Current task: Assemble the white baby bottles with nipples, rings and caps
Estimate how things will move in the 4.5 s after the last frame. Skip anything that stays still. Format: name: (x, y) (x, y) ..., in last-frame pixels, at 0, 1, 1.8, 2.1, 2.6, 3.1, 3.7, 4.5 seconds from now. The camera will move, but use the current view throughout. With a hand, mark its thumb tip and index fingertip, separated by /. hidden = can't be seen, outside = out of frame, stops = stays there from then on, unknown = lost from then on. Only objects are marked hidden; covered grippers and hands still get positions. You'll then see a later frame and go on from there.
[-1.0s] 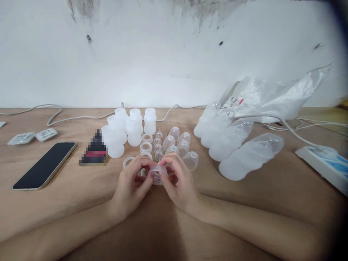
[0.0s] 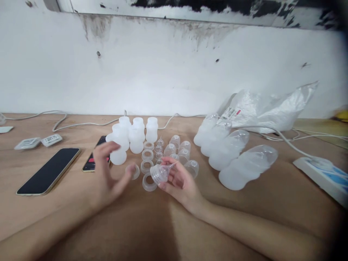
screw ring with clear nipple: (159, 173) (170, 174) (176, 175) (172, 174) (169, 174) stops
white baby bottle: (117, 148) (137, 188) (147, 183) (144, 181) stops
right hand: (160, 184)/(163, 162) (168, 185)/(169, 162) (176, 185)/(173, 166) (173, 182)/(170, 164) (170, 183)/(168, 165) (167, 185)/(169, 168) (170, 190)/(164, 163) (169, 189)/(177, 189)

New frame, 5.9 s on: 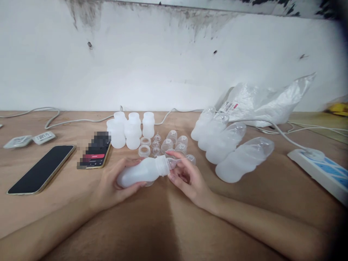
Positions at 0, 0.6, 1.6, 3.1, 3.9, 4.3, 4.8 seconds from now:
screw ring with clear nipple: (163, 165) (163, 166) (165, 172) (172, 171) (176, 170) (174, 171) (158, 150)
white baby bottle: (139, 173) (140, 173) (140, 177) (149, 174) (149, 173) (147, 171) (136, 155)
left hand: (141, 183)/(140, 164) (141, 184)/(141, 165) (142, 188)/(143, 167) (147, 187)/(149, 165) (144, 187)/(142, 162) (139, 180)/(137, 157) (131, 162)/(126, 146)
right hand: (168, 175)/(166, 156) (170, 175)/(176, 179) (166, 183)/(166, 159) (168, 176)/(171, 170) (172, 176)/(174, 167) (170, 182)/(175, 166) (187, 165)/(190, 153)

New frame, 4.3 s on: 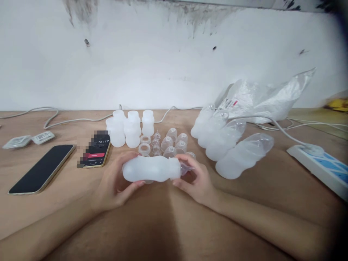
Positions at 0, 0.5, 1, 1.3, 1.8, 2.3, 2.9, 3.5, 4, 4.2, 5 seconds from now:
screw ring with clear nipple: (175, 168) (158, 148) (156, 147) (158, 149) (160, 153) (161, 153) (162, 156) (165, 159) (170, 152) (198, 98) hidden
white baby bottle: (147, 169) (136, 153) (135, 152) (137, 154) (137, 157) (138, 157) (139, 159) (140, 163) (142, 157) (175, 108) (187, 129)
clear dome cap: (190, 156) (187, 161) (188, 145) (174, 151) (170, 153) (169, 153) (171, 155) (174, 158) (184, 149) (217, 91) (190, 109)
left hand: (140, 178)/(138, 155) (131, 160)/(126, 144) (129, 157)/(125, 145) (130, 158)/(126, 146) (131, 161)/(128, 147) (132, 161)/(128, 148) (134, 166)/(131, 150) (136, 171)/(130, 151) (135, 172)/(128, 145) (135, 165)/(131, 142) (137, 169)/(141, 151)
right hand: (171, 179)/(175, 163) (188, 162)/(190, 150) (196, 149)/(190, 139) (178, 157)/(175, 145) (173, 158)/(173, 144) (172, 158)/(169, 143) (172, 161)/(169, 147) (171, 166)/(171, 149) (181, 160)/(182, 135) (205, 109)/(206, 83) (189, 112)/(192, 107)

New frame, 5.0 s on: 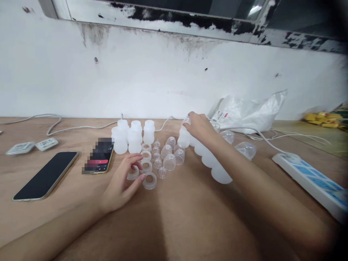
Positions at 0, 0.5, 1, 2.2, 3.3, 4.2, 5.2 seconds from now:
translucent screw ring: (133, 173) (133, 173) (133, 173) (134, 172) (134, 172) (140, 166) (152, 171)
left hand: (142, 174)/(145, 158) (142, 173)/(145, 158) (142, 173)/(145, 159) (137, 177)/(137, 168) (139, 174)/(137, 168) (140, 168)/(141, 161) (150, 179)/(154, 164)
right hand: (186, 124)/(189, 119) (186, 124)/(190, 121) (187, 124)/(191, 119) (167, 178)/(163, 166) (169, 176)/(166, 175) (169, 182)/(166, 174) (166, 179)/(164, 168)

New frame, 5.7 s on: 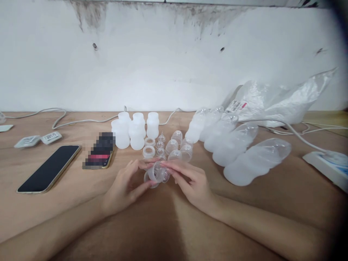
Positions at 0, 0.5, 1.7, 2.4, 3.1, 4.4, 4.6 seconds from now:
translucent screw ring: (156, 173) (155, 174) (154, 181) (153, 177) stops
clear silicone nipple: (162, 173) (159, 175) (159, 181) (159, 179) (159, 177) (161, 174) (154, 173)
left hand: (153, 182)/(154, 168) (153, 183)/(157, 164) (157, 192)/(163, 167) (152, 185)/(156, 167) (151, 184)/(155, 168) (152, 184)/(151, 162) (153, 184)/(152, 163)
right hand: (173, 171)/(161, 166) (167, 176)/(161, 172) (162, 183)/(161, 189) (164, 184)/(170, 194) (167, 179)/(172, 191) (164, 180)/(160, 171) (163, 182)/(159, 167)

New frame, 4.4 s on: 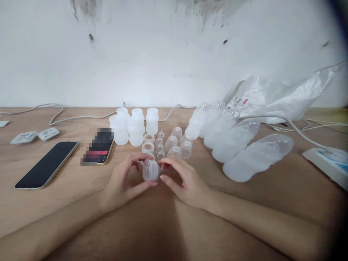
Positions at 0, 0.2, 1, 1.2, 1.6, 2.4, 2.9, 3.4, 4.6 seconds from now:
translucent screw ring: (151, 170) (150, 171) (163, 167) (163, 166) (165, 167) (163, 165) (165, 169) (172, 166) (168, 168)
clear silicone nipple: (159, 170) (152, 169) (164, 167) (164, 166) (160, 162) (163, 159) (167, 166) (179, 163) (178, 167)
white baby bottle: (136, 132) (136, 132) (136, 132) (136, 132) (136, 132) (135, 132) (144, 125) (143, 167) (144, 173)
left hand: (151, 181)/(149, 158) (151, 180)/(151, 159) (153, 179)/(158, 164) (143, 170)/(151, 156) (136, 144)/(133, 130) (138, 131)/(128, 124) (149, 135)/(145, 117) (143, 177)/(149, 151) (144, 182)/(150, 162)
right hand: (163, 176)/(159, 168) (162, 178)/(158, 163) (164, 162)/(158, 159) (165, 159)/(158, 156) (169, 163)/(159, 154) (168, 173)/(160, 149) (164, 186)/(159, 160) (171, 179)/(170, 155) (170, 183)/(166, 158)

